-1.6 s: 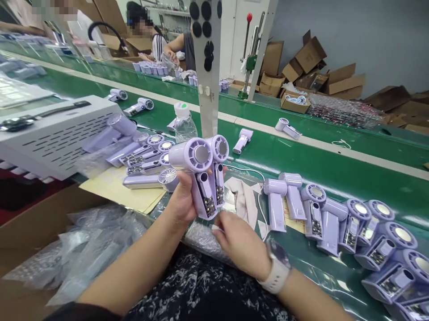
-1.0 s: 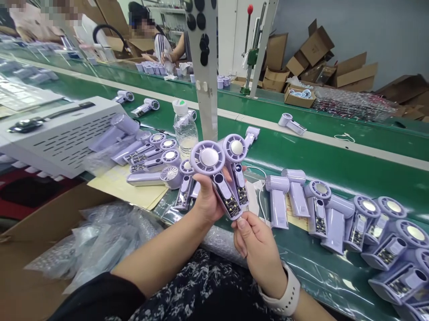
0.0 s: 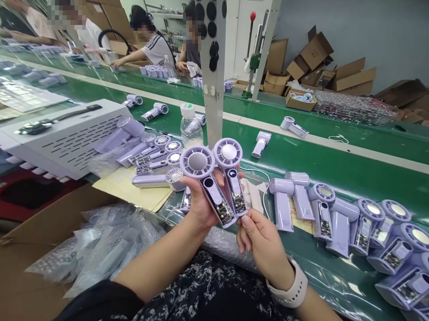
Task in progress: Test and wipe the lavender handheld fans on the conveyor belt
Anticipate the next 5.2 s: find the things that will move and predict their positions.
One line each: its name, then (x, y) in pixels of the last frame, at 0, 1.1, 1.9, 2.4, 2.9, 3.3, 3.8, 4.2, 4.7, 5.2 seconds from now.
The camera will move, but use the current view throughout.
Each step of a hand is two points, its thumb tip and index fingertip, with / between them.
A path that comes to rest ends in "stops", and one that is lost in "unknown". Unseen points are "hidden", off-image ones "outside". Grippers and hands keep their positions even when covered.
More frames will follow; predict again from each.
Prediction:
lavender handheld fan: (206, 181) (232, 178) (231, 207) (239, 191) (234, 185) (233, 185) (232, 184) (230, 184) (241, 183) (231, 181)
lavender handheld fan: (231, 171) (284, 195) (273, 201) (285, 206) (286, 206) (285, 206) (289, 204) (288, 204) (309, 211) (330, 222)
white charging cable: (264, 201) (254, 248) stops
left hand: (185, 174)/(223, 187) (239, 192)/(244, 177) (241, 224)/(240, 211) (249, 204)/(248, 194) (243, 198)/(242, 187) (243, 197)/(240, 188) (238, 197)/(240, 184) (242, 205)/(239, 186) (254, 204)/(244, 188) (252, 203)/(239, 190)
right hand: (243, 213)/(238, 230) (270, 212)/(270, 197) (267, 216)/(262, 203) (282, 215)/(272, 210) (280, 214)/(275, 208) (280, 215)/(274, 209) (283, 212)/(277, 207) (285, 211)/(275, 210) (305, 216)/(296, 206) (287, 229)/(284, 207)

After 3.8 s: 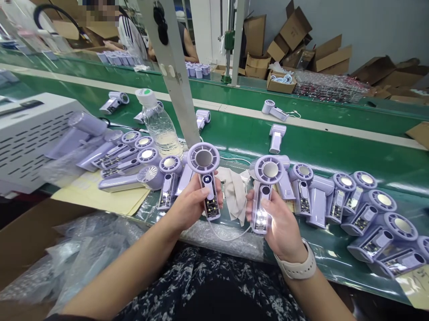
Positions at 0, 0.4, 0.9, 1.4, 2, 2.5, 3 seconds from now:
lavender handheld fan: (206, 177) (203, 176) (218, 174) (209, 173) (231, 197) (234, 194) (247, 199)
lavender handheld fan: (265, 189) (264, 189) (284, 193) (302, 201) (269, 204) (276, 203) (284, 206)
left hand: (212, 189)/(216, 175) (216, 197)/(214, 177) (231, 194)/(222, 178) (232, 193)/(219, 182) (224, 192)/(231, 183) (236, 188)/(250, 200) (247, 203)/(248, 183)
right hand: (260, 198)/(255, 193) (261, 196)/(252, 196) (280, 199)/(273, 190) (262, 215)/(261, 193) (275, 214)/(258, 193) (283, 193)/(265, 195) (293, 195)/(285, 180)

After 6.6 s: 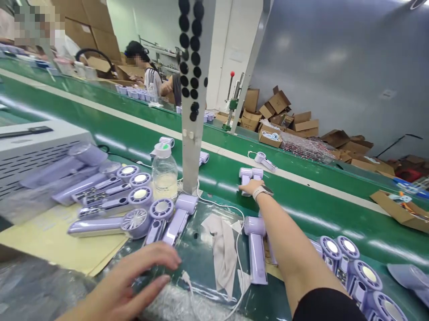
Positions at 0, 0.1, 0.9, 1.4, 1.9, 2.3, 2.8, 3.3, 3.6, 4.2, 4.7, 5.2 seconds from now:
lavender handheld fan: (257, 176) (254, 176) (193, 201) (205, 204) (204, 205) (207, 209) (202, 209) (173, 198) (203, 229) (221, 273) (221, 214) (260, 236)
lavender handheld fan: (245, 177) (240, 177) (163, 221) (180, 225) (180, 231) (182, 234) (166, 237) (145, 218) (167, 251) (194, 281) (203, 274) (204, 231)
white charging cable: (235, 308) (235, 308) (240, 252) (239, 250) (238, 255) (237, 251) (238, 254) (237, 262) outside stops
pale wiping cloth: (223, 250) (223, 250) (223, 250) (223, 250) (223, 250) (223, 250) (223, 250) (223, 250) (222, 252) (239, 232) (240, 235) (236, 234)
left hand: (170, 276)/(179, 272) (185, 266)/(196, 265) (136, 233)/(179, 224) (149, 228)/(192, 234) (151, 240)/(195, 239) (152, 243)/(194, 243) (133, 246)/(183, 250) (108, 233)/(162, 229) (132, 252)/(180, 263) (170, 272)/(207, 302) (189, 311)/(202, 263) (216, 276)/(221, 240)
right hand: (243, 186)/(247, 183) (240, 187)/(244, 185) (192, 288)/(188, 291) (195, 292)/(197, 296) (200, 287)/(202, 308) (199, 283)/(197, 307) (205, 276)/(205, 303) (200, 266)/(194, 272) (235, 237)/(228, 241) (229, 231)/(220, 229) (215, 284)/(208, 246) (264, 277)/(253, 261)

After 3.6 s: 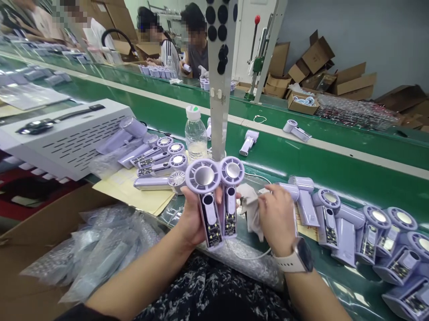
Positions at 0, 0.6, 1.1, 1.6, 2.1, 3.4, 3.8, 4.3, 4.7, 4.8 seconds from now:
lavender handheld fan: (231, 190) (254, 225) (251, 180) (300, 203) (304, 205) (305, 209) (297, 219) (300, 218) (308, 228) (310, 229)
lavender handheld fan: (206, 196) (233, 220) (240, 216) (242, 184) (258, 189) (255, 194) (259, 202) (272, 206) (263, 209) (264, 209)
pale wiping cloth: (251, 207) (270, 189) (271, 191) (280, 191) stops
left hand: (183, 186)/(220, 203) (214, 205)/(244, 234) (232, 235)/(237, 206) (254, 214)/(255, 190) (269, 214)/(267, 192) (265, 212)/(262, 201) (265, 201)/(255, 195) (276, 210)/(266, 197) (274, 216)/(274, 213) (267, 206)/(274, 212)
right hand: (264, 193)/(258, 197) (263, 182)/(251, 183) (252, 221)/(241, 195) (300, 221)/(287, 209) (301, 220)/(290, 213) (305, 218)/(292, 211) (311, 213)/(285, 210) (313, 211)/(294, 206) (311, 217)/(297, 222) (315, 217)/(299, 221)

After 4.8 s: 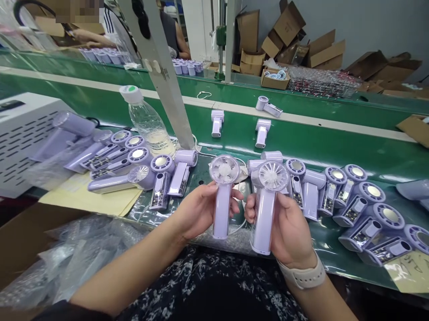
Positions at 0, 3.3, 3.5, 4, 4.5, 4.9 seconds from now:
lavender handheld fan: (267, 201) (315, 171) (412, 173) hidden hidden hidden
lavender handheld fan: (223, 190) (292, 163) (392, 161) hidden hidden hidden
lavender handheld fan: (262, 131) (262, 131) (262, 131) (262, 131) (240, 103) (161, 142)
lavender handheld fan: (217, 122) (217, 122) (217, 122) (217, 122) (217, 99) (99, 156)
left hand: (224, 187)/(235, 191) (250, 196)/(258, 164) unknown
right hand: (273, 188)/(258, 195) (312, 195)/(327, 151) (384, 183)/(398, 164) (360, 157)/(366, 151) (242, 131)/(246, 126) (214, 185)/(219, 166)

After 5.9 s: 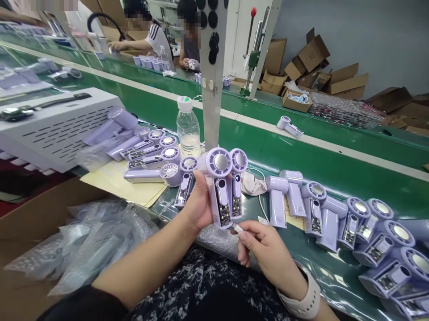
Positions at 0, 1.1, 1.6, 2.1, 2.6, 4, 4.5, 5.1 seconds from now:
lavender handheld fan: (237, 178) (222, 167) (228, 172) (248, 175) (302, 198) (298, 205) (303, 206) (286, 201)
lavender handheld fan: (219, 183) (193, 173) (204, 184) (215, 186) (248, 186) (255, 189) (255, 190) (247, 197)
white charging cable: (262, 210) (256, 207) (260, 210) (252, 244) stops
left hand: (199, 168)/(229, 178) (174, 162)/(212, 180) (175, 180)/(221, 190) (218, 195)/(222, 175) (245, 213)/(244, 190) (250, 205)/(248, 196) (250, 204)/(247, 192) (241, 194)/(239, 194)
right hand: (234, 229)/(232, 236) (232, 218)/(228, 235) (237, 214)/(231, 231) (241, 209)/(246, 181) (279, 216)/(274, 203) (280, 214)/(273, 200) (285, 213)/(274, 200) (278, 216)/(267, 212)

